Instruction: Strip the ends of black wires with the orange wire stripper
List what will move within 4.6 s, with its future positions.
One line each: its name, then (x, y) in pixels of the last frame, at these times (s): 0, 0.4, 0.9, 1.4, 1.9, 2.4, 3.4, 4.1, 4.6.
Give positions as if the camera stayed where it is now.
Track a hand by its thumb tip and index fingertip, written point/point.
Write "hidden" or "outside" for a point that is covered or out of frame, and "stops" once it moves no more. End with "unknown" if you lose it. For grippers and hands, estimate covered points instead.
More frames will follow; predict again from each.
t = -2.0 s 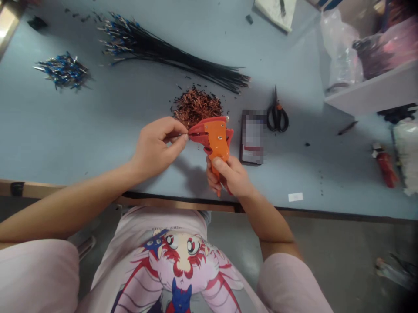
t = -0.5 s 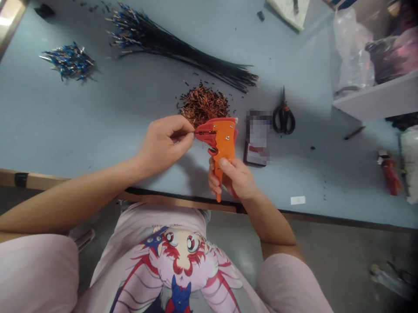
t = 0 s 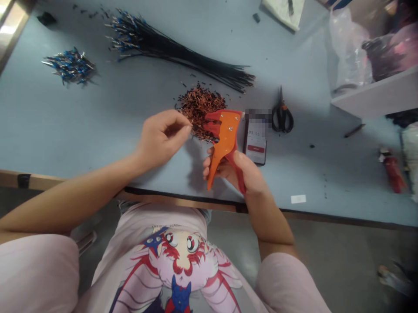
orange wire stripper: (225, 144) (193, 170) (195, 167) stops
black wire with blue tip: (179, 127) (163, 109) (188, 143) (203, 149) (166, 102) (200, 139) hidden (196, 146) (192, 141)
left hand: (188, 126)/(188, 132) (174, 105)/(175, 112) (200, 151)/(202, 153) unknown
right hand: (234, 150)/(211, 152) (193, 178)/(195, 158) (214, 158)/(215, 157) (219, 155)/(216, 162) (238, 150)/(232, 153) (227, 143)/(218, 137) (230, 141)/(221, 138) (210, 153)/(203, 153) (215, 151)/(209, 155)

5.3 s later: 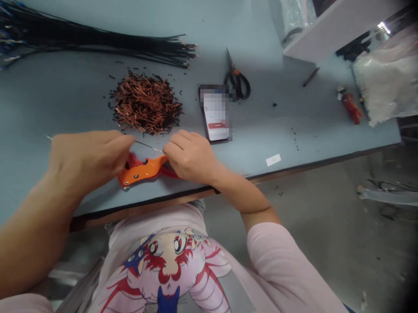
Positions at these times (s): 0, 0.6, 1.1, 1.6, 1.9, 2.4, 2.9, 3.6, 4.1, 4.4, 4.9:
orange wire stripper: (153, 167) (153, 167) (153, 167) (151, 170) (153, 167) (176, 123) (309, 46) (172, 122) (164, 138) (159, 145) (155, 149)
black wire with blue tip: (137, 142) (143, 149) (152, 153) (82, 111) (91, 117) (75, 100) (84, 109) (86, 112) (105, 131) (132, 145) (129, 152)
right hand: (167, 148)/(168, 154) (157, 154)/(159, 153) (159, 155)/(162, 158) (156, 189)/(151, 163) (161, 174)/(159, 158) (186, 150)/(178, 128) (291, 82)/(265, 55) (178, 139)/(163, 127) (166, 161)/(156, 142) (163, 165)/(150, 150) (167, 169)/(148, 158)

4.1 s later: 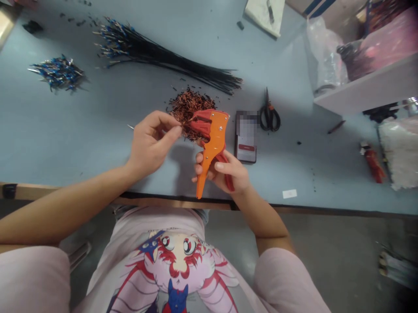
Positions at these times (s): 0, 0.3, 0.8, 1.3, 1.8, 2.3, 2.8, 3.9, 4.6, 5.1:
orange wire stripper: (215, 147) (211, 151) (207, 153) (207, 153) (207, 153) (210, 147) (219, 144) (225, 141) (215, 148) (212, 150)
black wire with blue tip: (172, 129) (184, 144) (181, 149) (182, 151) (182, 151) (178, 144) (169, 125) (169, 127) (169, 128) (172, 132)
left hand: (181, 129)/(179, 128) (194, 147)/(193, 147) (195, 152)/(199, 152) (194, 152)/(200, 153) (197, 153)/(201, 153) (192, 146)/(194, 147) (177, 129)/(181, 128) (181, 126)/(181, 131) (179, 128)/(183, 131) (181, 132)/(184, 135)
right hand: (214, 165)/(203, 148) (212, 168)/(197, 153) (215, 172)/(197, 159) (214, 168)/(197, 161) (211, 169)/(200, 165) (216, 156)/(202, 154) (221, 152)/(212, 146) (213, 154)/(216, 145) (206, 170)/(204, 152) (204, 169)/(204, 153)

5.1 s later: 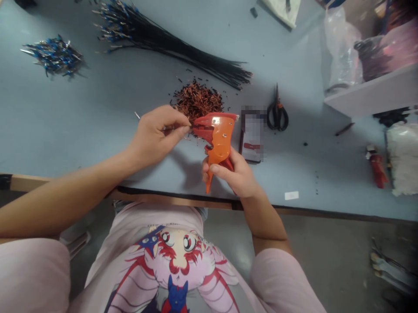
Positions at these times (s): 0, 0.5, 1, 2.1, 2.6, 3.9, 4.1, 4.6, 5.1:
black wire with blue tip: (176, 127) (177, 129) (178, 131) (179, 129) (180, 129) (179, 131) (179, 132) (178, 132) (170, 120)
left hand: (186, 128)/(189, 130) (185, 130)/(189, 134) (186, 132)/(188, 138) (188, 130)/(190, 133) (188, 129)/(191, 134) (186, 132)/(186, 137) (185, 133)/(184, 138) (185, 133)/(183, 138) (179, 118)/(178, 123)
right hand: (209, 168)/(209, 151) (205, 169)/(205, 159) (199, 171)/(210, 170) (208, 173)/(206, 165) (210, 169)/(206, 166) (211, 165)/(210, 169) (209, 164)/(211, 171) (210, 163)/(206, 168) (210, 162)/(211, 149)

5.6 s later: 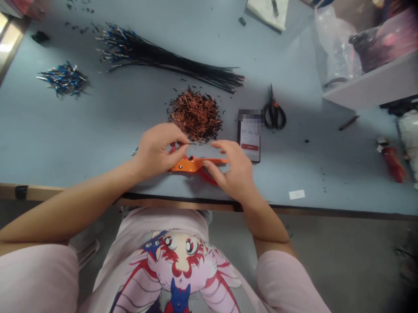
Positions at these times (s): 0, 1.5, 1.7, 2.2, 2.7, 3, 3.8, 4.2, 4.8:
orange wire stripper: (198, 165) (195, 166) (195, 166) (195, 166) (192, 166) (190, 162) (191, 161) (196, 163) (210, 142)
black wire with blue tip: (182, 143) (195, 155) (166, 133) (175, 126) (180, 130) (179, 128) (173, 117) (173, 116) (176, 133)
left hand: (186, 144)/(185, 148) (190, 155)/(190, 160) (176, 135)/(176, 141) (178, 129)/(177, 129) (183, 132)/(180, 135) (183, 128)/(178, 129) (180, 121)/(175, 126) (181, 124)/(175, 127) (183, 137)/(181, 138)
right hand: (204, 162)/(207, 146) (207, 153)/(203, 158) (235, 136)/(228, 138) (206, 152)/(194, 148) (197, 165)/(201, 160) (196, 173)/(199, 158) (198, 171)/(199, 160) (204, 171)/(202, 162) (207, 156)/(200, 148)

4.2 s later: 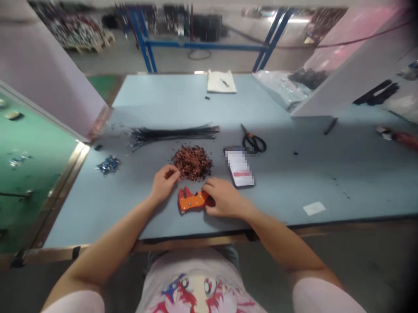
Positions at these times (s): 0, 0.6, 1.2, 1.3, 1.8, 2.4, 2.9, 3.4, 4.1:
orange wire stripper: (201, 201) (202, 182) (203, 193) (203, 193) (203, 194) (203, 195) (204, 185) (207, 182) (204, 189)
black wire with blue tip: (174, 170) (177, 182) (182, 193) (183, 193) (183, 193) (184, 195) (185, 190) (181, 185) (176, 181)
left hand: (181, 174)/(178, 177) (182, 184)/(182, 185) (193, 193)/(193, 193) (192, 193)/(193, 194) (195, 193)/(198, 191) (196, 196)/(197, 195) (192, 190)/(195, 191) (189, 186)/(188, 187) (181, 181)/(183, 183)
right hand: (208, 208)/(205, 200) (201, 193)/(198, 188) (206, 194)/(194, 201) (206, 194)/(195, 200) (208, 196)/(194, 205) (205, 195)/(199, 207) (208, 181)/(199, 192) (211, 184)/(203, 188) (203, 204)/(199, 195)

